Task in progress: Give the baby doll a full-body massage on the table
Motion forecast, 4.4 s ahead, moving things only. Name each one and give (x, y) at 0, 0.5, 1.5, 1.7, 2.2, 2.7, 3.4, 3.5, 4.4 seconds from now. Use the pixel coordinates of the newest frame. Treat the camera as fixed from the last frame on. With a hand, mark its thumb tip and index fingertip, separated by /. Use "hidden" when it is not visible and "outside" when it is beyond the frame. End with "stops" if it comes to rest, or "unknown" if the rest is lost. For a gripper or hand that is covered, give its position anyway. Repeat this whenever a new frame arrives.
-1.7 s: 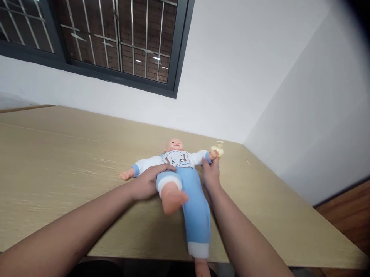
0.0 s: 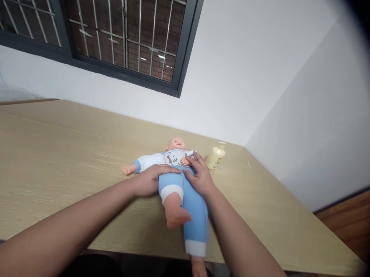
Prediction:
left hand: (172, 184)/(183, 174) (167, 194)/(182, 172) (162, 204)/(183, 180) (164, 202)/(183, 180) (174, 180)/(182, 173) (164, 199)/(183, 175) (174, 181)/(182, 175) (174, 182)/(182, 174) (169, 181)/(180, 164)
right hand: (186, 169)/(187, 156) (209, 160)/(216, 155) (208, 158)/(215, 156) (212, 160)/(218, 158) (184, 170)/(185, 157) (210, 158)/(217, 154) (185, 171)/(185, 158) (184, 172)/(185, 158) (195, 163)/(205, 148)

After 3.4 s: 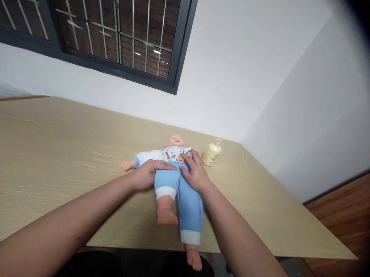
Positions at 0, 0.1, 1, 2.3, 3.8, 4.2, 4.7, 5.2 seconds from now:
baby doll in blue and white outfit: (177, 168) (177, 168) (179, 168) (179, 168) (167, 168) (159, 168) stops
left hand: (172, 178)/(179, 172) (171, 179)/(179, 171) (166, 178)/(177, 161) (170, 179)/(176, 164) (153, 159)/(150, 152) (155, 155)/(143, 146) (156, 155)/(141, 144) (158, 160)/(164, 151)
right hand: (182, 168)/(182, 155) (181, 169)/(182, 155) (192, 160)/(201, 145) (188, 162)/(195, 146) (183, 162)/(181, 170) (177, 177)/(172, 166) (149, 221)/(130, 215) (169, 175)/(165, 165)

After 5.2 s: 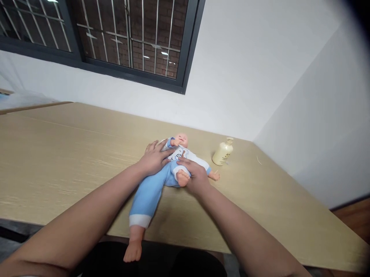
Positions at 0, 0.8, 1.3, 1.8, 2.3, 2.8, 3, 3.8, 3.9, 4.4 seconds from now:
left hand: (169, 159)/(175, 150) (167, 158)/(166, 146) (167, 157)/(171, 149) (166, 156)/(159, 147) (170, 161)/(178, 152) (166, 156)/(158, 145) (166, 156)/(156, 144) (169, 157)/(162, 141) (168, 157)/(157, 141) (168, 156)/(172, 149)
right hand: (181, 174)/(177, 164) (160, 205)/(156, 196) (166, 189)/(164, 180) (146, 232)/(143, 224) (169, 180)/(166, 171) (148, 234)/(142, 225) (148, 236)/(143, 226) (159, 214)/(156, 201) (153, 231)/(147, 216) (168, 187)/(164, 180)

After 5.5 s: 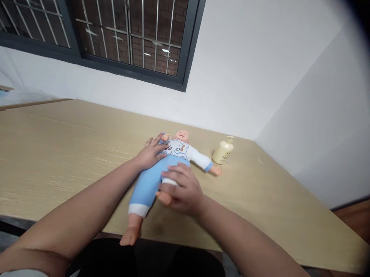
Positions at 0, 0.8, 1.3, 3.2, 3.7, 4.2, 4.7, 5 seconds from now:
baby doll in blue and white outfit: (173, 161) (171, 163) (171, 160) (171, 159) (159, 153) (169, 161) (174, 165) (174, 167)
left hand: (166, 155)/(169, 147) (165, 155)/(155, 143) (168, 155)/(172, 149) (166, 145)/(167, 142) unknown
right hand: (159, 197)/(161, 191) (149, 233)/(152, 221) (170, 177)/(169, 171) (179, 169)/(189, 148) (186, 166)/(180, 159) (187, 161)/(188, 153) (187, 160)/(187, 158) (184, 163)/(187, 163)

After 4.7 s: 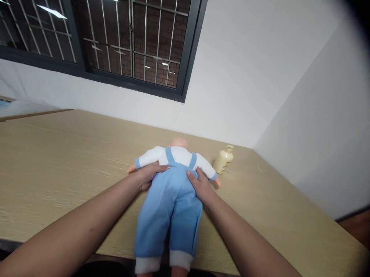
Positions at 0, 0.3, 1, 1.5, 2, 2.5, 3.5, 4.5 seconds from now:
baby doll in blue and white outfit: (176, 176) (176, 178) (178, 183) (177, 186) (177, 188) stops
left hand: (172, 166)/(176, 166) (173, 169)/(174, 167) (176, 183)/(179, 179) (175, 176)/(171, 184) (175, 181)/(175, 184) (175, 179)/(178, 175) (178, 176)/(181, 171) (181, 177)/(186, 168)
right hand: (189, 171)/(189, 169) (186, 173)/(189, 173) (183, 181)/(180, 181) (183, 182)/(182, 184) (182, 179)/(185, 185) (182, 179)/(183, 177) (186, 174)/(183, 174) (185, 174)/(183, 168)

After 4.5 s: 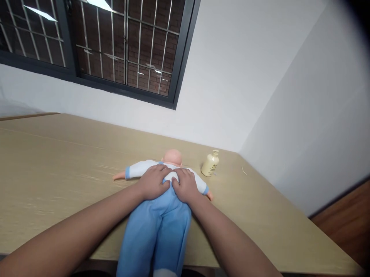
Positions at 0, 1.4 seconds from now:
left hand: (170, 181)/(175, 173) (161, 173)/(148, 185)
right hand: (174, 178)/(173, 172) (175, 179)/(184, 166)

